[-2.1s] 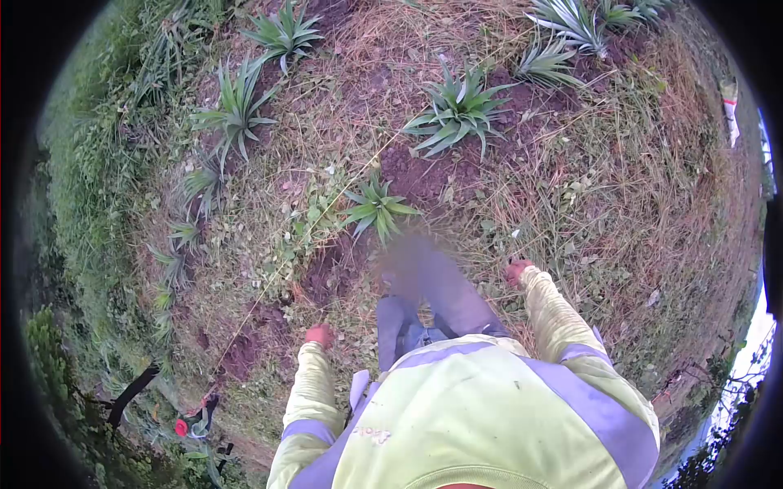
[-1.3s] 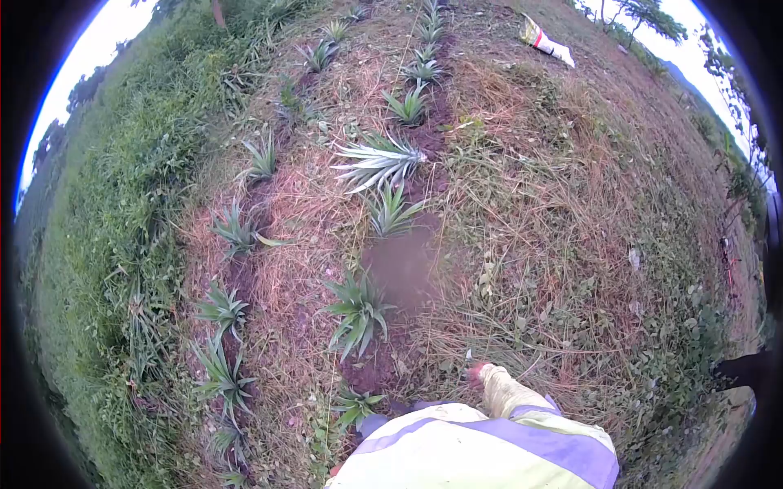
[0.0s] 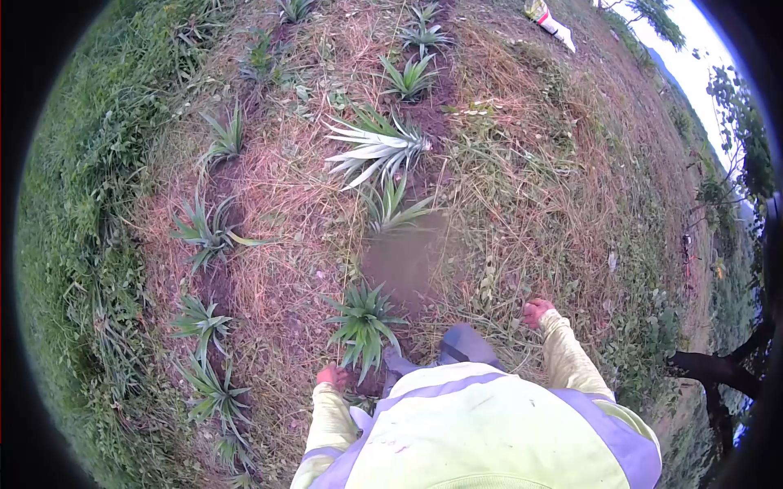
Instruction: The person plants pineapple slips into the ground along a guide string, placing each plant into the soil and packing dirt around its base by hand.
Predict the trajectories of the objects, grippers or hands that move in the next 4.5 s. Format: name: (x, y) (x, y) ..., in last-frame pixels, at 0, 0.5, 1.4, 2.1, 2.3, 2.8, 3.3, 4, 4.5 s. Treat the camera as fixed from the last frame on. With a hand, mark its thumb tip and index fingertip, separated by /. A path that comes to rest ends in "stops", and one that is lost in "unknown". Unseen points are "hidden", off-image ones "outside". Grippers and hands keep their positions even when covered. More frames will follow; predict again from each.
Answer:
bright green pineapple slip: (390, 210) (390, 210) (390, 210) (390, 210) (390, 210) (395, 204) (378, 217) (383, 205) (373, 210)
left hand: (333, 362)/(336, 364) (350, 369)/(354, 375) (439, 250)/(430, 258) (420, 261)/(394, 260) (399, 245)/(371, 238) (405, 221)/(378, 205) (379, 217)/(372, 218) (385, 201)/(375, 203) (385, 203)/(366, 207)
right hand: (526, 305)/(522, 303) (534, 370)/(532, 373) (494, 191)/(492, 192) (456, 216)/(452, 216) (441, 220)/(439, 216) (402, 207)/(393, 201) (398, 193)/(390, 191) (391, 211)/(376, 200) (382, 220)/(373, 210)

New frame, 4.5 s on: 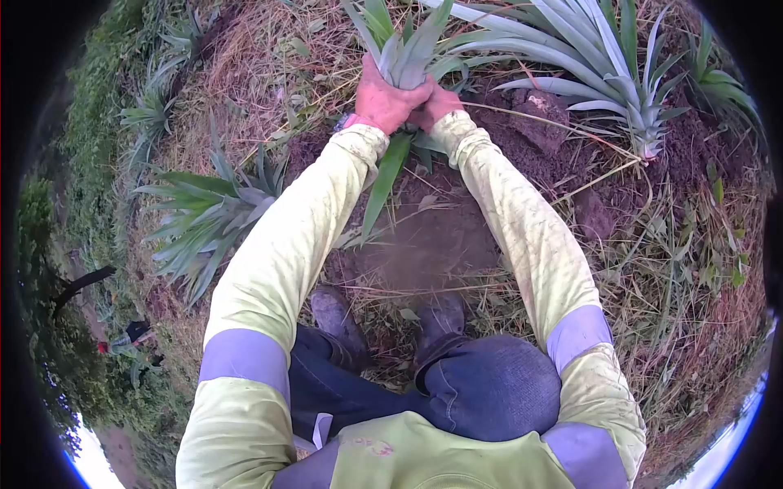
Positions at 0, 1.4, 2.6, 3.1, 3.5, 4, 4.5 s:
bright green pineapple slip: (401, 76) (402, 83) (410, 117) (411, 115) (407, 110) (421, 106) (407, 110)
left hand: (434, 85)/(389, 51) (414, 86)/(406, 73) (281, 163)/(280, 166) (389, 167)/(380, 151) (395, 162)/(383, 133) (410, 200)/(401, 146) (421, 170)/(400, 133)
right hand: (405, 114)/(419, 83) (428, 166)/(434, 130) (418, 105)/(430, 89) (421, 107)/(430, 88) (409, 107)/(417, 90) (413, 108)/(419, 99) (396, 118)/(404, 103)

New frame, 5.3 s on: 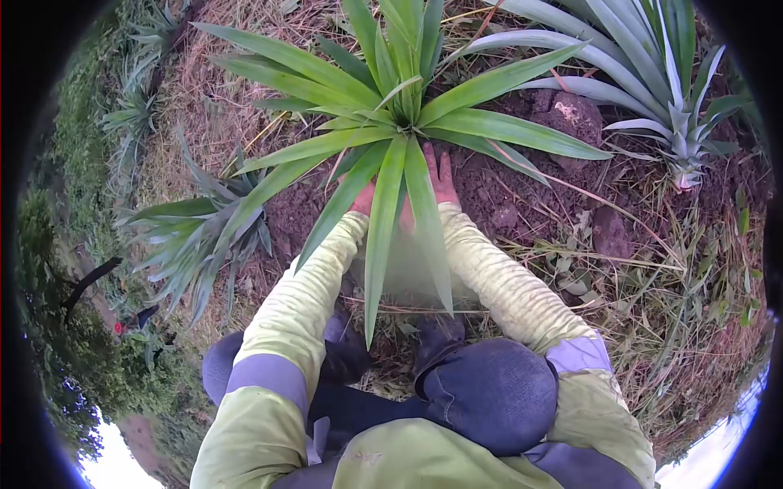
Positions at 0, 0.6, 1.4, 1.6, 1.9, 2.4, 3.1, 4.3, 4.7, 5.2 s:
left hand: (415, 214)/(410, 171) (339, 238)/(339, 191) (356, 205)/(352, 162) (355, 199)/(354, 163) (341, 202)/(336, 178) (229, 417)/(230, 387) unknown
right hand: (396, 198)/(400, 159) (553, 248)/(571, 210) (436, 225)/(446, 187) (456, 222)/(465, 197) (510, 327)/(534, 296) outside outside unknown

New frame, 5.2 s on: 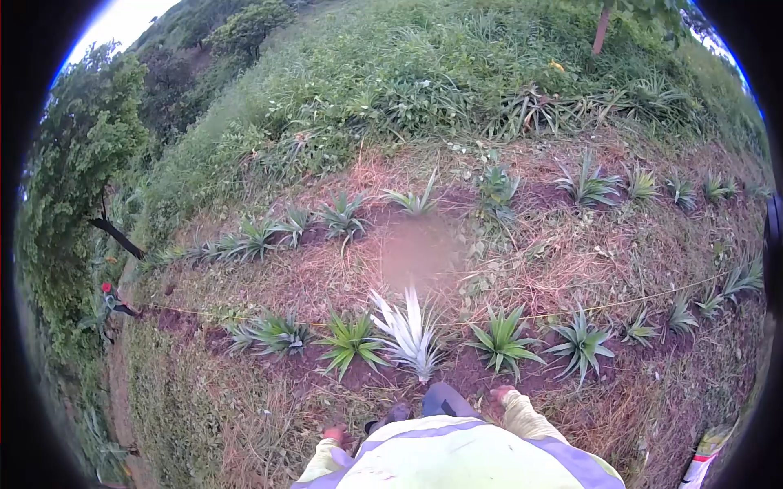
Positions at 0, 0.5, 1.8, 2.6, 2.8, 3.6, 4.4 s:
large pineapple slip with silvery leaf undersides: (410, 337) (410, 337) (418, 341) (431, 333) (436, 339) (442, 347) (433, 349)
left hand: (344, 425)/(343, 425) (367, 430)/(365, 432) (424, 356)/(418, 345) (424, 340)/(403, 322) (429, 346)/(416, 324) (439, 354)/(438, 349) (422, 351)/(419, 342)
right hand: (489, 391)/(492, 391) (494, 399)/(497, 401) (425, 342)/(427, 341) (443, 337)/(446, 333) (440, 348)/(441, 341) (436, 356)/(437, 350) (449, 377)/(463, 361)

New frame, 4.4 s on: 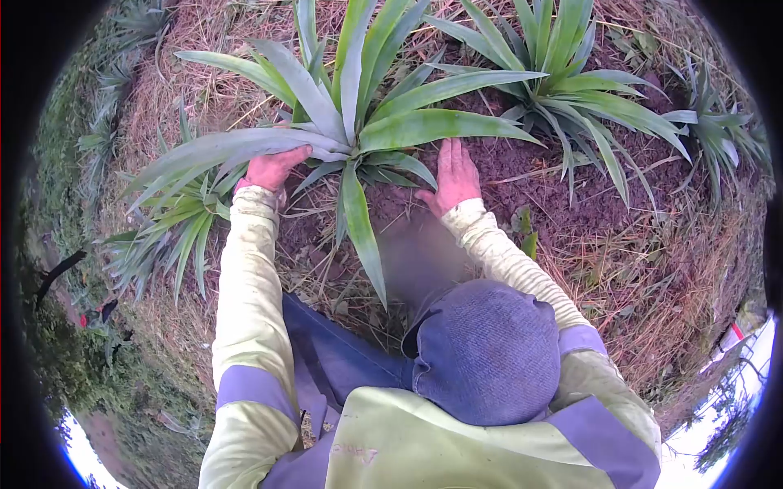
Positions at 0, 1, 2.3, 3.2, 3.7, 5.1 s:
large pineapple slip with silvery leaf undersides: (349, 128) (341, 114) (357, 118) (361, 109) (349, 117) (369, 129)
large clod of soil: (238, 210) (238, 210) (262, 257) hidden hidden hidden
left hand: (309, 150)/(297, 127) (332, 149)/(330, 130) (288, 260)/(252, 236) (248, 189)/(248, 188) (268, 182)/(271, 181) (333, 162)/(329, 157)
right hand: (422, 194)/(450, 139) (362, 192)/(370, 115) (345, 116)/(348, 95) (347, 122)/(346, 97) (331, 124)/(328, 110) (334, 140)/(338, 114)

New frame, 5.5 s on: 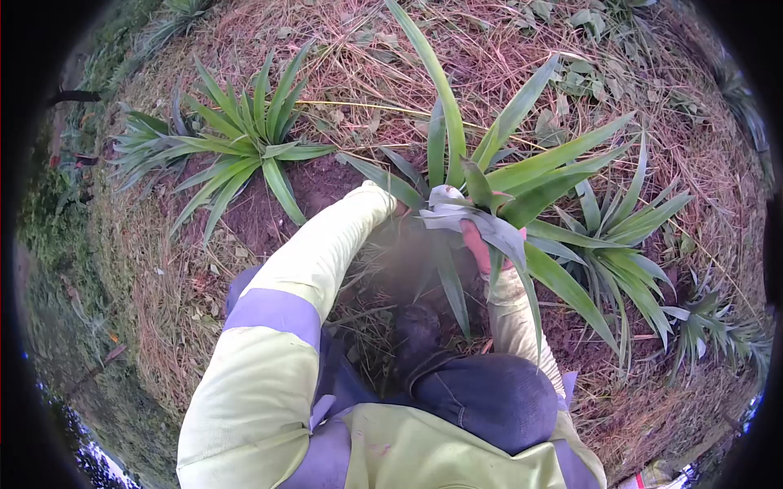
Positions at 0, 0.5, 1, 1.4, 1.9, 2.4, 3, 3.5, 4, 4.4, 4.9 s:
medium green pineapple slip: (612, 244) (612, 244) (612, 244) (612, 244) (612, 244) (620, 237) (613, 261) (605, 254) (605, 256) (612, 258) (623, 250)
left hand: (405, 205)/(407, 191) (403, 222)/(403, 204) (402, 218)/(403, 208) (387, 227)/(386, 221) (398, 300)/(394, 293) (550, 279)/(558, 256) (557, 260)/(548, 226) (521, 296)/(540, 246) (538, 297)/(569, 264) (608, 291)/(608, 262) (635, 268)/(641, 262)
right hand: (462, 221)/(480, 198) (448, 227)/(470, 192) (451, 227)/(470, 200) (502, 301)/(535, 261) (578, 326)/(600, 320) (616, 256)/(648, 259) (631, 294)/(631, 292) (626, 288)/(624, 288) (626, 290)/(616, 292) (616, 288)/(621, 291) (609, 334)/(638, 333)

